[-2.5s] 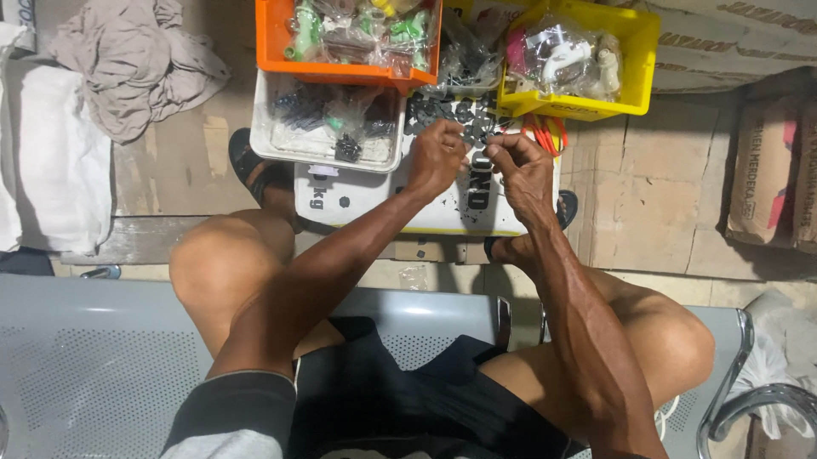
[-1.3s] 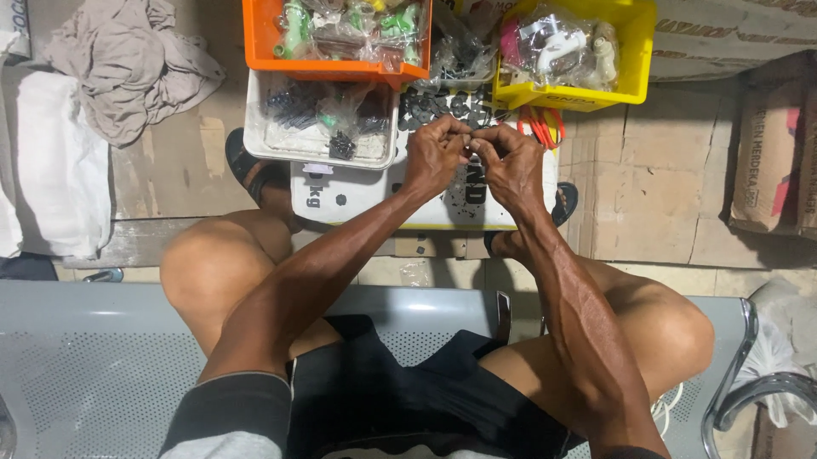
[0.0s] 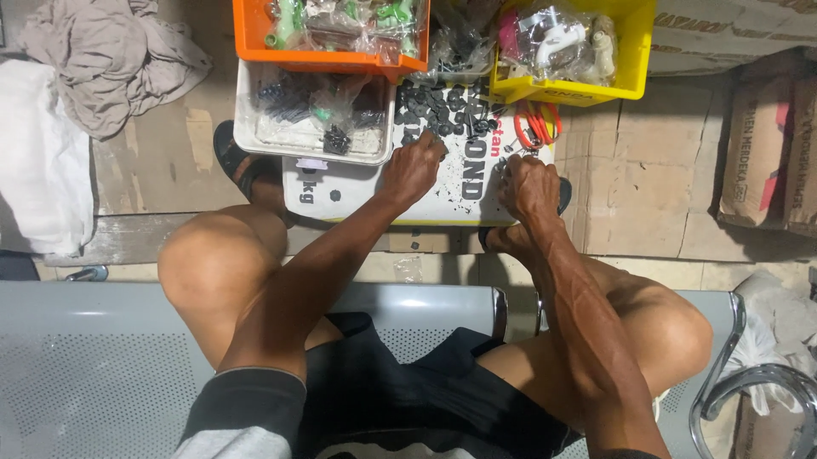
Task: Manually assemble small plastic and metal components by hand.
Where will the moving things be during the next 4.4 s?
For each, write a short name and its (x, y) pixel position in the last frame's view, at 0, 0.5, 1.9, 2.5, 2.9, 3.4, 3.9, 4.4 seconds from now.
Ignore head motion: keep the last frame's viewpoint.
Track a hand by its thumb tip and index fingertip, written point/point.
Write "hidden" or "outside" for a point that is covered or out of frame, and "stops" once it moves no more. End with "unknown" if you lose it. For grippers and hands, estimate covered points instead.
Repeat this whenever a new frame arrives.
small black plastic washer: (437, 140) (451, 148) (470, 146) (508, 151) hidden hidden hidden hidden
thin metal nail: hidden (503, 172) (473, 149) (507, 151) hidden hidden hidden hidden
small black plastic washer: hidden hidden hidden hidden hidden (446, 142) (459, 137) (468, 151)
left hand: (433, 156)/(438, 160) (448, 155)/(448, 146) (463, 143)/(475, 139) (434, 168)/(438, 161) (434, 161)/(437, 153) (447, 153)/(448, 157) (456, 140)/(459, 132) (463, 149)/(471, 145)
right hand: (507, 189)/(510, 175) (506, 184)/(506, 176) (475, 144)/(478, 137) (509, 150)/(514, 144) (502, 186)/(508, 185) (503, 179)/(499, 179) (483, 154)/(482, 152) (476, 152)/(474, 154)

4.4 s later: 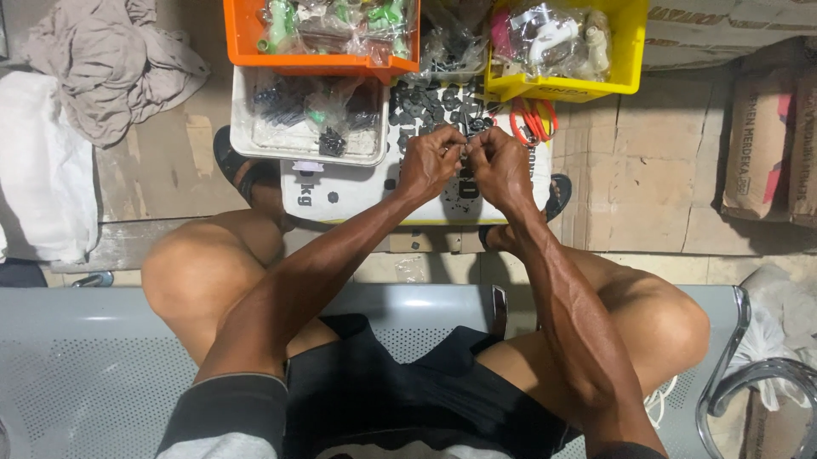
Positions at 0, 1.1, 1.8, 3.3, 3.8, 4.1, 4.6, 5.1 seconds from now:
small black plastic washer: (465, 147) (526, 144) hidden hidden hidden hidden hidden hidden
thin metal nail: (468, 145) (524, 141) hidden hidden hidden hidden hidden hidden
small black plastic washer: hidden hidden hidden (449, 143) (450, 146) (452, 148) (473, 146) (536, 127)
thin metal nail: hidden hidden hidden (463, 157) (460, 154) (461, 154) (474, 151) (534, 126)
left hand: (459, 144)/(467, 141) (428, 164)/(428, 160) (426, 162)/(432, 155) (446, 145)/(447, 139) (446, 148)/(449, 142) (450, 150)/(452, 147) (464, 147)/(473, 141) (436, 167)/(436, 168)
right hand: (472, 147)/(470, 149) (520, 149)/(522, 145) (514, 180)/(514, 187) (472, 159)/(467, 159) (468, 162)/(465, 162) (466, 162)/(464, 164) (473, 149)/(476, 145) (528, 133)/(526, 121)

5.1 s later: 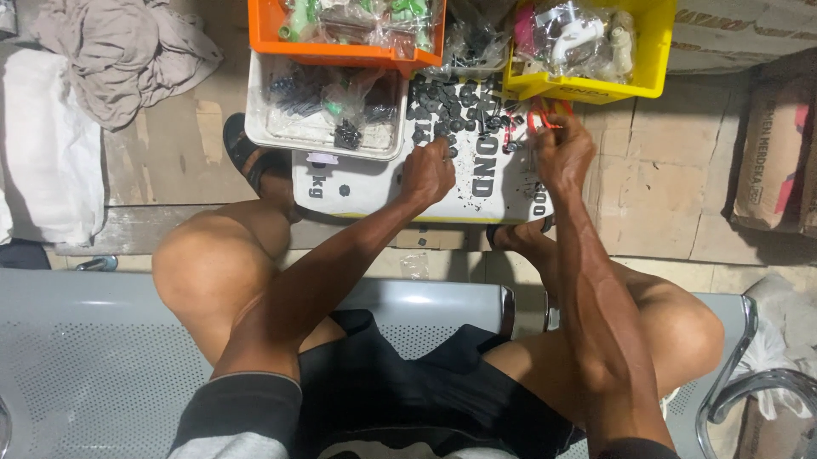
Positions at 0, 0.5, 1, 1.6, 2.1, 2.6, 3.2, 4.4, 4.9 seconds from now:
small black plastic washer: hidden hidden hidden (459, 137) (467, 127) (477, 138) (508, 129) hidden hidden
thin metal nail: hidden hidden (505, 180) (491, 151) (480, 135) (480, 143) (508, 133) hidden hidden
small black plastic washer: hidden hidden hidden hidden hidden hidden hidden (440, 132) (457, 137)
thin metal nail: hidden hidden hidden hidden hidden hidden hidden (516, 169) (501, 144)
left hand: (446, 163)/(446, 164) (426, 163)/(428, 154) (448, 155)/(449, 155) (458, 143)/(459, 142) (462, 128)/(463, 118) (467, 134)/(475, 137) (468, 153)/(475, 141) (435, 143)/(440, 140) (462, 137)/(466, 127)
right hand: (542, 132)/(542, 120) (535, 188)/(527, 191) (504, 188)/(505, 186) (494, 154)/(496, 136) (489, 144)/(483, 130) (480, 145)/(478, 133) (498, 136)/(503, 129) (520, 175)/(516, 171) (506, 150)/(503, 142)

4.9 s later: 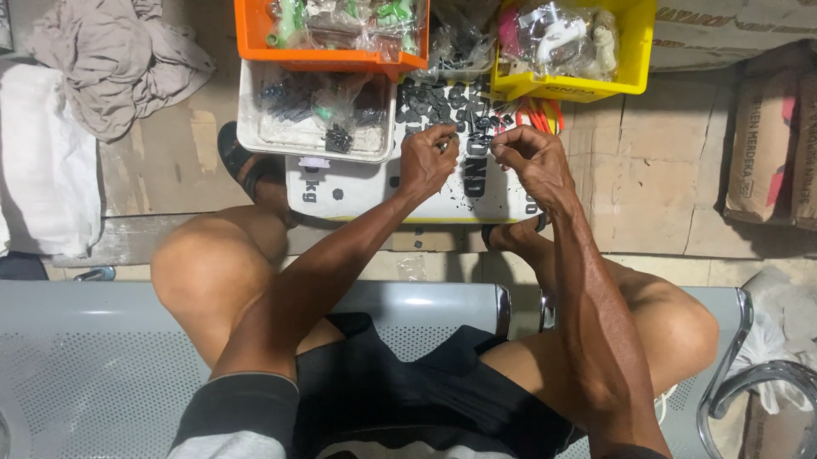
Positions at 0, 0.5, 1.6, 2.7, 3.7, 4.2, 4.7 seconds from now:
small black plastic washer: (448, 140) (456, 133) (500, 126) hidden hidden hidden hidden
thin metal nail: (492, 145) (468, 146) (498, 130) hidden hidden hidden hidden
small black plastic washer: hidden hidden hidden (430, 143) (444, 135) (461, 145) (502, 130)
thin metal nail: hidden hidden hidden (512, 176) (465, 144) (463, 151) (501, 134)
left hand: (452, 140)/(456, 130) (452, 131)/(453, 123) (450, 137)/(458, 126) (427, 159)/(433, 153) (438, 132)/(442, 126) (457, 146)/(464, 142) (439, 162)/(441, 159)
right hand: (496, 151)/(493, 144) (478, 154)/(472, 141) (495, 133)/(498, 128) (520, 187)/(516, 172) (478, 161)/(472, 147) (469, 154)/(465, 143) (495, 138)/(499, 131)

